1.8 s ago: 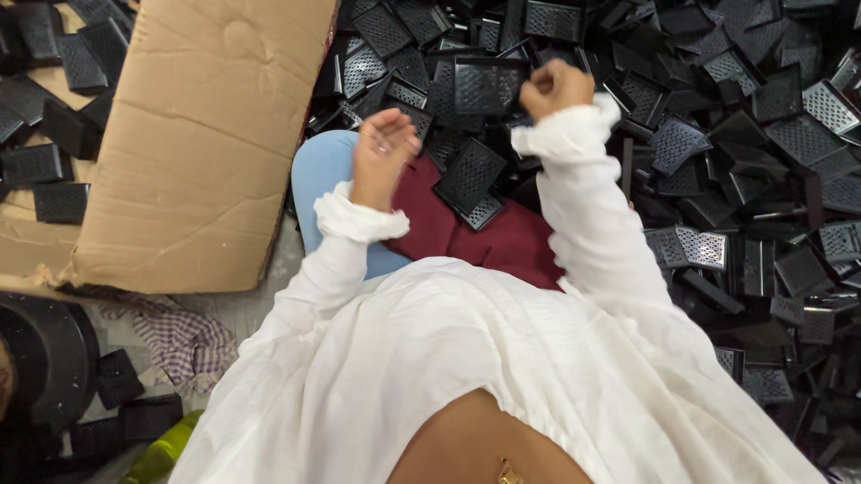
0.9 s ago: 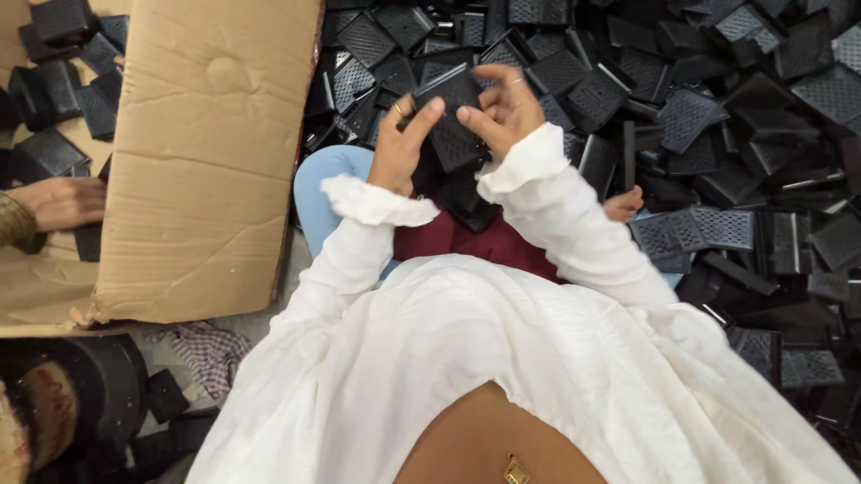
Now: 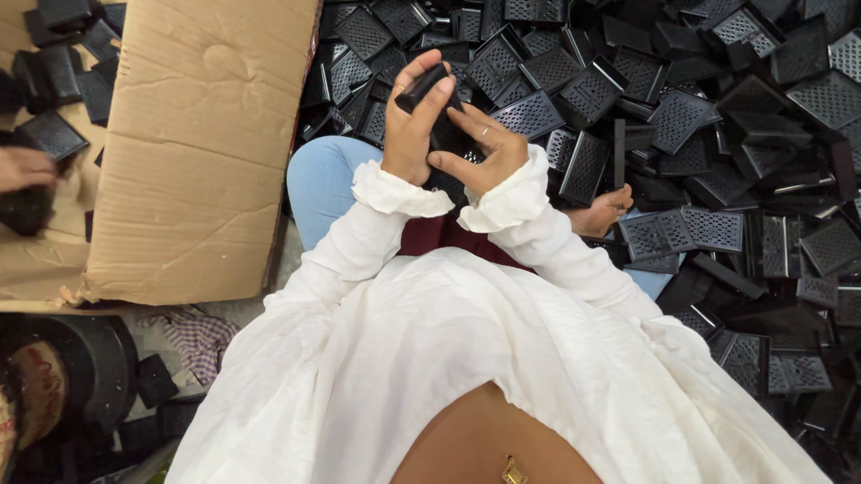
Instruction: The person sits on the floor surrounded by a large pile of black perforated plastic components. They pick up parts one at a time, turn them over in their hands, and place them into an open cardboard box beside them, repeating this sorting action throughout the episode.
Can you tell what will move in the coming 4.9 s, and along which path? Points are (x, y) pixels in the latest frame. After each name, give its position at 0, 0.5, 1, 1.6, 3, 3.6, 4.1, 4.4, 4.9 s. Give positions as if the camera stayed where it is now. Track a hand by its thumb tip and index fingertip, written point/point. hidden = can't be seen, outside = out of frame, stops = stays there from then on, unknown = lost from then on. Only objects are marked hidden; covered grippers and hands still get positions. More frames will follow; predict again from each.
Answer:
black perforated plastic case: (430, 101) (432, 137) hidden hidden hidden hidden hidden hidden hidden
black plastic case half: hidden hidden hidden (401, 134) (436, 122) hidden hidden hidden hidden
black perforated plastic case half: hidden hidden hidden (519, 123) (441, 122) hidden hidden hidden hidden
black perforated plastic case: hidden hidden hidden hidden hidden (434, 75) (441, 106) (449, 121) (452, 130)
left hand: (434, 84)/(436, 57) (425, 109)/(424, 78) (379, 81)/(399, 84) (384, 91)/(407, 81) (433, 108)/(432, 63) (365, 99)/(367, 90) (424, 100)/(409, 74) (440, 102)/(432, 98) (425, 111)/(433, 121)
right hand: (437, 163)/(452, 113) (464, 149)/(458, 138) (473, 113)/(484, 99) (535, 144)/(516, 93) (472, 141)/(466, 121) (456, 98)/(446, 47) (474, 98)/(461, 97) (471, 119)/(469, 112) (482, 126)/(473, 132)

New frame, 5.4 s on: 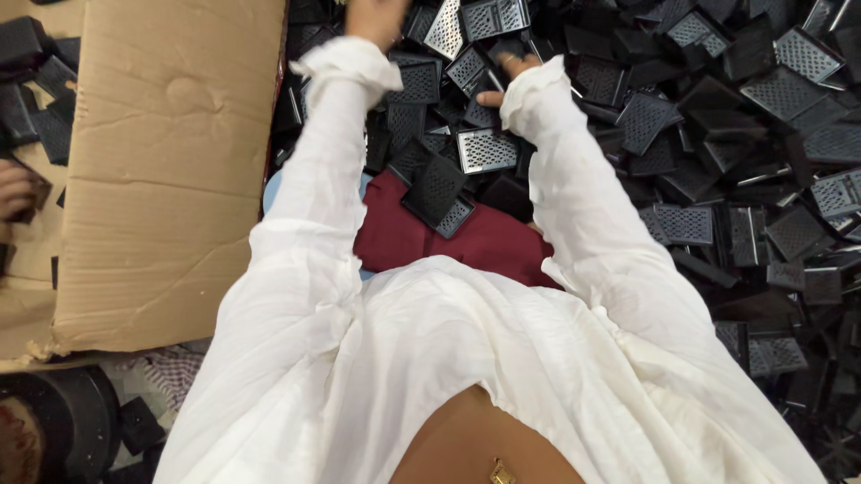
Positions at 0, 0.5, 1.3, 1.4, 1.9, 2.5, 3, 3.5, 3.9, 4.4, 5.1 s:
black perforated plastic case half: hidden (437, 23) (411, 133) (420, 140) (412, 134) (428, 133) hidden hidden hidden hidden hidden
black perforated plastic case half: hidden (516, 71) (437, 138) (434, 137) (422, 140) (428, 133) hidden hidden hidden hidden hidden
black perforated plastic case half: hidden hidden hidden hidden hidden (365, 139) (367, 139) (342, 133) (383, 202) (404, 186) (412, 163)
black perforated plastic case half: hidden hidden hidden hidden hidden hidden hidden hidden (465, 131) (423, 152) (420, 155)
left hand: outside (437, 32)/(423, 36) (359, 89)/(414, 76) (372, 93)/(421, 80) (415, 117)/(410, 83) (440, 174)/(438, 159) (342, 115)/(327, 107) (330, 101)/(315, 70) (376, 151)/(391, 153) (352, 127)/(417, 117) (350, 131)/(402, 101)
right hand: (495, 99)/(509, 55) (525, 88)/(526, 70) (429, 169)/(442, 123) (427, 170)/(441, 124) (437, 153)/(434, 120) (462, 149)/(460, 137) (394, 128)/(402, 113) (434, 177)/(437, 121) (473, 136)/(471, 116) (424, 187)/(429, 147) (412, 194)/(422, 153)

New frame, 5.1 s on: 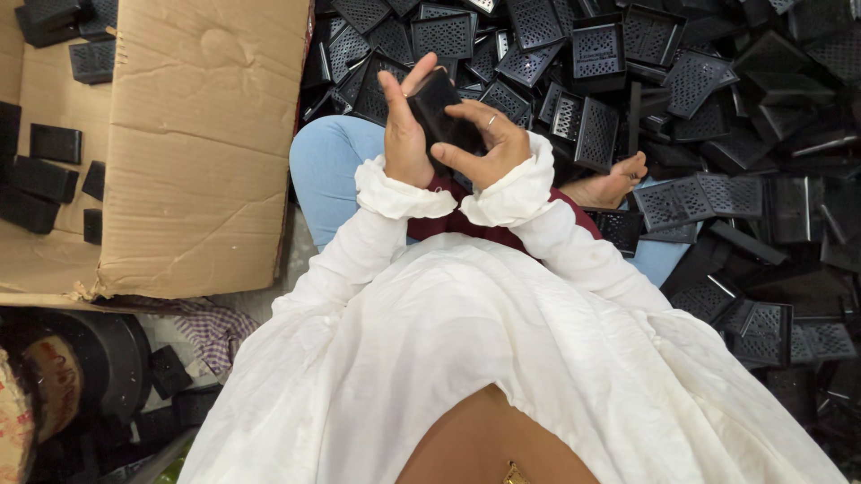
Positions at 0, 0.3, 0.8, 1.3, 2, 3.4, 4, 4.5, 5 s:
black perforated plastic case half: hidden hidden hidden (394, 43) (390, 35) (439, 103) (438, 90) (459, 98) hidden
black perforated plastic case half: hidden hidden hidden hidden (494, 48) (457, 99) (445, 93) (459, 98) hidden
left hand: (377, 85)/(431, 57) (433, 85)/(425, 52) (461, 146)/(455, 121) (384, 60)/(373, 45) (414, 69)/(394, 52) (416, 75)/(442, 45) (422, 76)/(449, 50) (468, 132)/(467, 112) unknown
right hand: (437, 154)/(449, 111) (440, 142)/(447, 98) (480, 130)/(481, 110) (474, 32)/outside (491, 58)/(508, 14) (458, 122)/(470, 76) (458, 110)/(462, 75) (493, 121)/(492, 106) (509, 25)/outside

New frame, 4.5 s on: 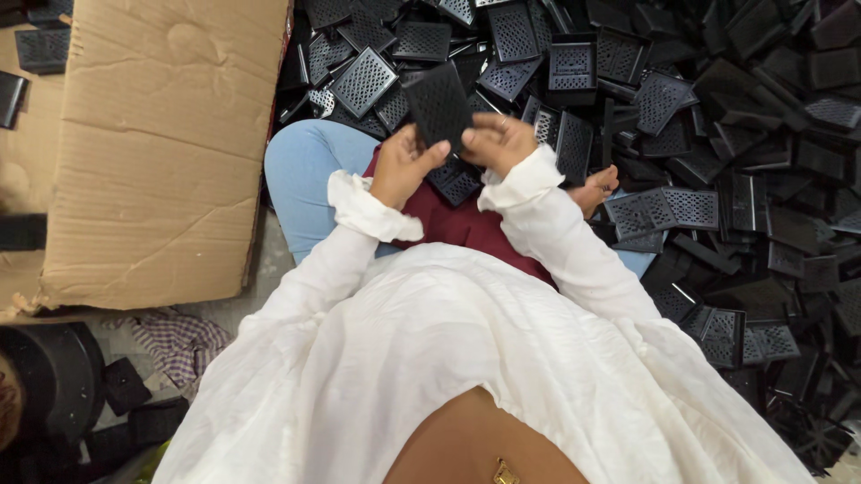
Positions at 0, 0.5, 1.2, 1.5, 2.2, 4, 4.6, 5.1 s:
black perforated plastic case half: hidden hidden hidden (499, 5) (440, 88) hidden hidden hidden
black perforated plastic case half: hidden hidden (527, 123) (515, 123) (459, 92) hidden hidden hidden
black perforated plastic case half: hidden hidden hidden hidden hidden hidden (411, 73) (397, 96)
right hand: (471, 131)/(470, 115) (487, 37)/outside (513, 150)/(538, 119) (500, 156)/(528, 112) (448, 132)/(463, 89) (588, 57)/(602, 48) (428, 34)/(434, 33) (457, 79)/(471, 53)

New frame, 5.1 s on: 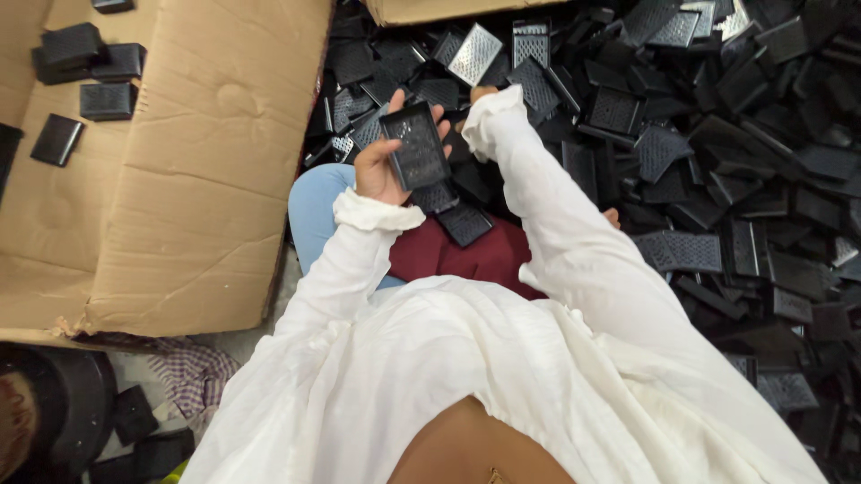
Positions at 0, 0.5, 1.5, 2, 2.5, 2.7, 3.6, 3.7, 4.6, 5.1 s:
black perforated plastic case half: (414, 145) (444, 171) (447, 145) (443, 166) hidden hidden hidden hidden hidden hidden
black perforated plastic case half: hidden hidden hidden hidden (432, 187) (423, 166) (429, 199) (450, 209) (435, 155) (449, 132)
black perforated plastic case half: hidden hidden hidden hidden hidden hidden (478, 121) (492, 145) (461, 154) (458, 139)
left hand: (396, 145)/(401, 97) (427, 125)/(462, 144) (450, 135)/(449, 102) (451, 163)/(448, 144) (355, 123)/(348, 116) (396, 148)/(388, 140) (423, 146)/(448, 163) (443, 146)/(473, 176) (395, 103)/(450, 97) (459, 117)/(458, 93)
right hand: (469, 131)/(482, 107) (473, 167)/(477, 145) (448, 185)/(460, 146) (473, 185)/(466, 174) (423, 146)/(439, 134) (412, 197)/(419, 192) (495, 134)/(494, 108) (513, 154)/(512, 134) (456, 167)/(467, 134) (454, 160)/(467, 121)

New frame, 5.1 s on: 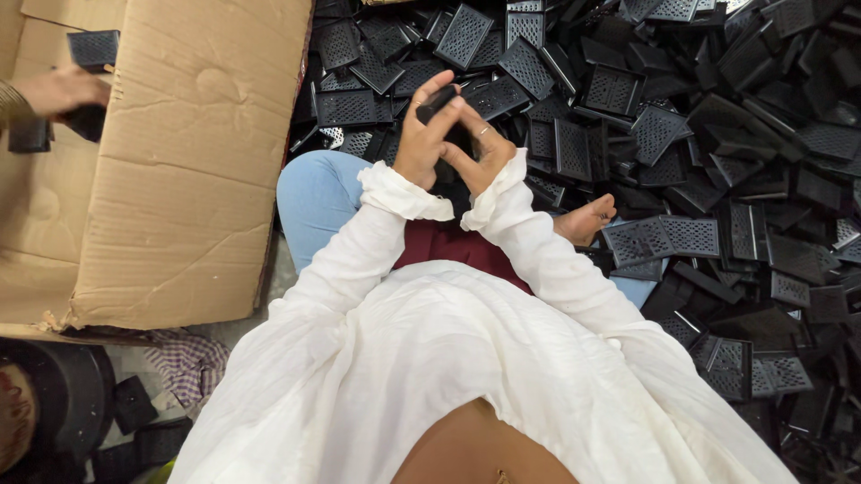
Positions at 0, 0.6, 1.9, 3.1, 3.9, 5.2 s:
black perforated plastic case half: hidden hidden (479, 128) (435, 114) (433, 140) hidden
black perforated plastic case half: hidden hidden (530, 139) (446, 110) (433, 140) hidden
left hand: (451, 98)/(450, 73) (462, 146)/(453, 127) (478, 142)/(468, 113) (395, 83)/(436, 61) (427, 120)/(435, 109) (358, 98)/(357, 93)
right hand: (446, 143)/(460, 103) (476, 140)/(475, 128) (526, 139)/(545, 126) (438, 143)/(451, 103) (459, 136)/(454, 129) (459, 163)/(464, 135)

